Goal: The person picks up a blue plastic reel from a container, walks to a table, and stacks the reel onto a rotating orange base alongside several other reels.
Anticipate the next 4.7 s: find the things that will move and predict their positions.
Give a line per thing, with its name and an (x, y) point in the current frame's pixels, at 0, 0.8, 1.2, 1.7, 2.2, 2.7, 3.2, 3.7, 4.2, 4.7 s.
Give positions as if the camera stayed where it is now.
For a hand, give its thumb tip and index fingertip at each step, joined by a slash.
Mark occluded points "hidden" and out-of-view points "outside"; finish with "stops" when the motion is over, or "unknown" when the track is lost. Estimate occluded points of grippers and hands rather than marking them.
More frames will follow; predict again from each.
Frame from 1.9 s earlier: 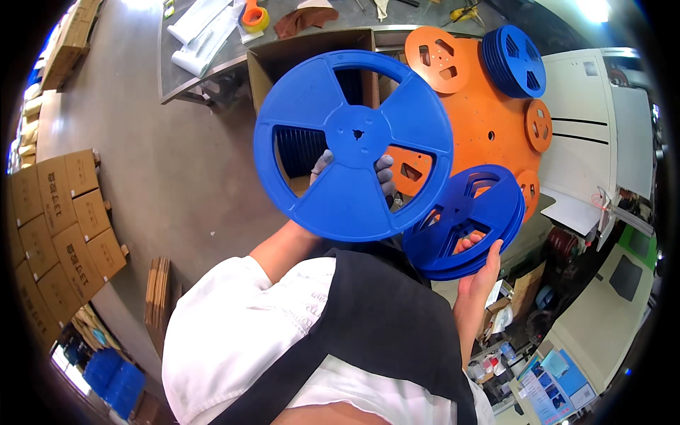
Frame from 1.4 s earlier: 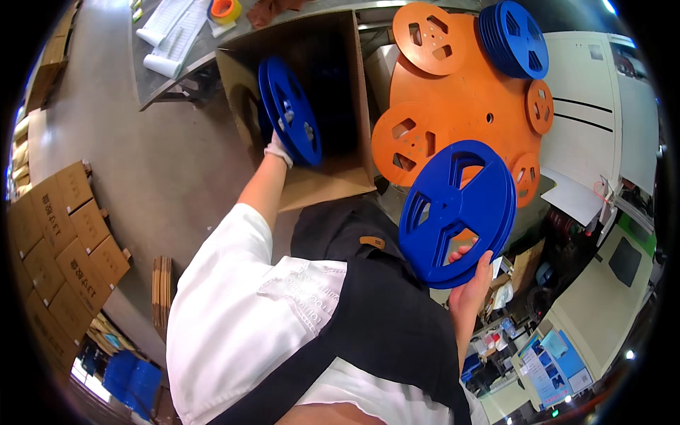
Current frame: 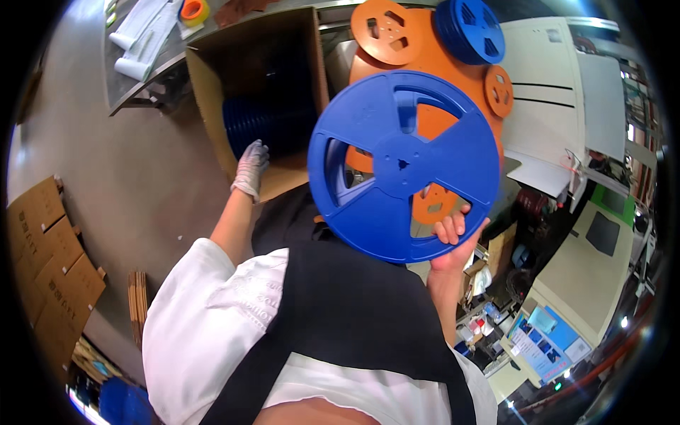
small stack of blue plastic reels: (404, 166) (404, 190) (408, 198) (405, 203) (405, 204) (402, 206) (415, 198) (405, 201) (405, 199) (426, 203)
left hand: (257, 144)/(261, 141) (421, 228)/(447, 193) (406, 202)/(423, 169) (404, 215)/(423, 192) (401, 235)/(425, 211) (365, 187)/(373, 159) (320, 156)/(321, 128) (371, 189)/(384, 163) (368, 214)/(382, 193) (303, 151)/(355, 158)
right hand: (491, 219)/(467, 208) (490, 237)/(460, 244) (489, 242)/(458, 254) (485, 246)/(456, 257) (485, 252)/(456, 262) (484, 260)/(459, 268) (495, 265)/(470, 272) (495, 268)/(465, 275) (494, 262)/(465, 269) (503, 263)/(482, 273)

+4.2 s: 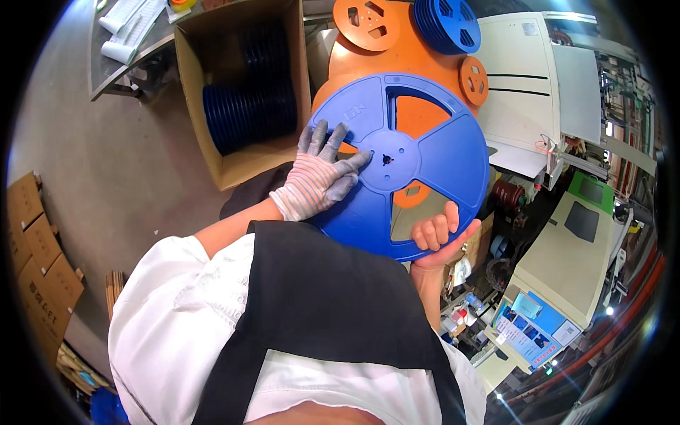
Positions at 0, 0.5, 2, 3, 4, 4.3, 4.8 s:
small stack of blue plastic reels: (388, 161) (410, 158) (420, 118) (374, 60) (358, 83) (389, 50) (261, 69)
blue plastic reel: hidden hidden (304, 87) (301, 66) (244, 94) (237, 83) hidden
left hand: (351, 179)/(364, 157) (289, 103)/(337, 119) (285, 109)/(332, 95) (289, 88)/(329, 77) (254, 99)/(287, 93) (263, 96)/(261, 86) (242, 101)/(286, 82)
right hand: (483, 220)/(454, 228) (491, 222)/(471, 233) (486, 144)/(462, 131) (453, 101)/(444, 90) (438, 125)/(429, 111) (448, 92)/(427, 81) (302, 131)/(301, 72)

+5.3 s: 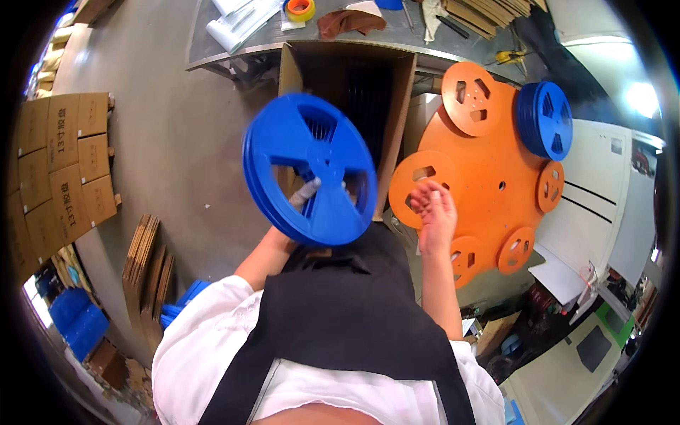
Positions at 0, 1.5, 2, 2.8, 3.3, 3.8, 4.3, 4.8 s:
small stack of blue plastic reels: (316, 168) (314, 144) (346, 108) hidden hidden hidden hidden hidden
tall stack of blue plastic reels: (544, 121) (544, 121) (544, 121) (544, 121) (546, 120) (545, 127) (545, 149) (441, 190)
left hand: (320, 180)/(338, 178) (319, 155)/(319, 149) (348, 111)/(352, 113) (321, 193)/(319, 193) (358, 224)/(352, 219) (362, 231)/(356, 228) (346, 215)/(345, 208) (366, 132)/(362, 98)
right hand: (436, 192)/(430, 183) (390, 122)/(394, 100) (373, 123)/(381, 104) (390, 207)/(391, 194) (537, 111)/(550, 112) (511, 106)/(518, 103) (544, 154)/(540, 152) (506, 283)/(495, 272)

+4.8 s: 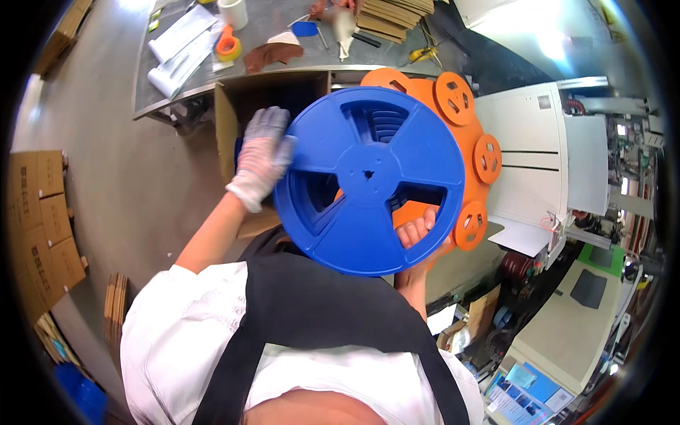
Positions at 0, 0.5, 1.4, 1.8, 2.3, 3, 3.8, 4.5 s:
tall stack of blue plastic reels: (369, 178) (374, 212) (414, 238) (408, 239) (403, 241) (407, 252) (410, 251) (398, 221)
blue plastic reel: hidden hidden (371, 193) (313, 157) (267, 151) (251, 141) (269, 131) hidden
left hand: (289, 139)/(282, 113) (294, 165)/(287, 148) (309, 241)/(317, 218) (249, 203)/(258, 191) (253, 176)/(256, 171) (238, 158)/(236, 154) (270, 157)/(257, 144) (321, 213)/(339, 211)
right hand: (446, 233)/(432, 227) (442, 280)/(427, 270) (470, 230)/(451, 217) (455, 248)/(442, 243) (445, 256)/(435, 250) (443, 275)/(436, 268) (442, 281)/(434, 272) (461, 287)/(449, 280)

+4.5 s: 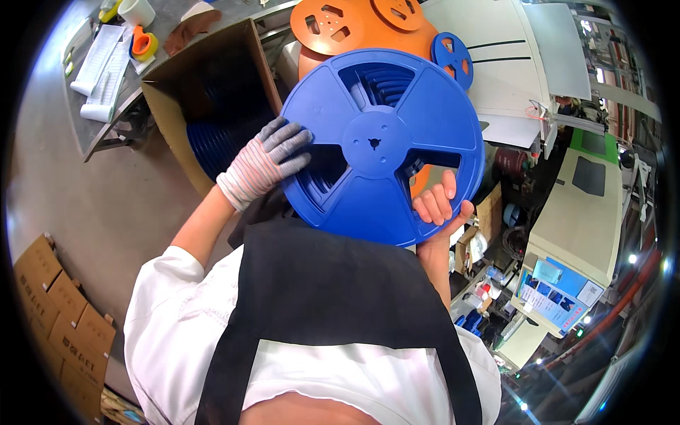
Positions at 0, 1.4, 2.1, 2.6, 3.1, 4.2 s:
tall stack of blue plastic reels: (377, 146) (385, 168) (388, 176) (393, 165) (389, 151) (385, 168)
blue plastic reel: hidden (234, 123) (201, 114) hidden hidden hidden
left hand: (289, 165)/(306, 157) (226, 183)/(222, 177) (214, 139)/(210, 130) (228, 145)/(207, 130) (306, 185)/(320, 169) (246, 187)/(240, 170)
right hand: (471, 203)/(454, 197) (443, 173)/(425, 167) (438, 186)/(423, 180) (456, 200)/(440, 196) (478, 208)/(462, 207) (438, 176)/(419, 168)

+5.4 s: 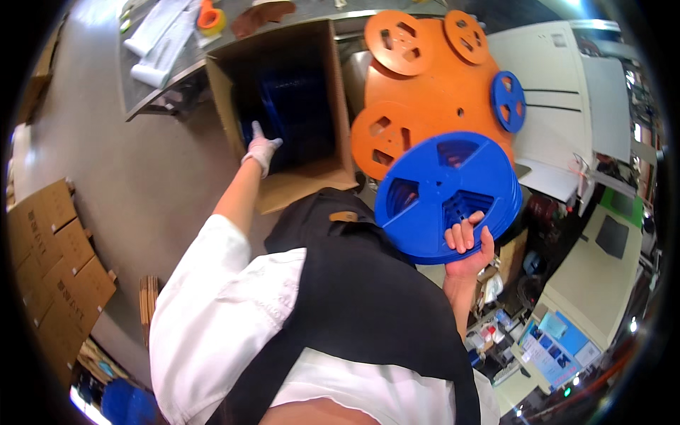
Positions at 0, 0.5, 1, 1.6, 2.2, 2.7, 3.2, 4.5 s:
tall stack of blue plastic reels: (447, 197) (454, 175) (444, 186) (445, 189) (444, 191) (458, 198) (484, 208) (496, 204)
left hand: (279, 141)/(254, 123) (349, 179)/(373, 171) (393, 194)/(425, 171) (400, 192)/(419, 179) (402, 195)/(423, 186) (384, 172)/(353, 136) (408, 190)/(390, 136) (335, 149)/(309, 120)
right hand: (489, 229)/(476, 220) (529, 252)/(511, 250) (514, 269)/(494, 265) (510, 271)/(490, 265) (509, 274)/(489, 268) (524, 290)/(505, 287) (534, 297)/(517, 294) (540, 283)/(527, 280)

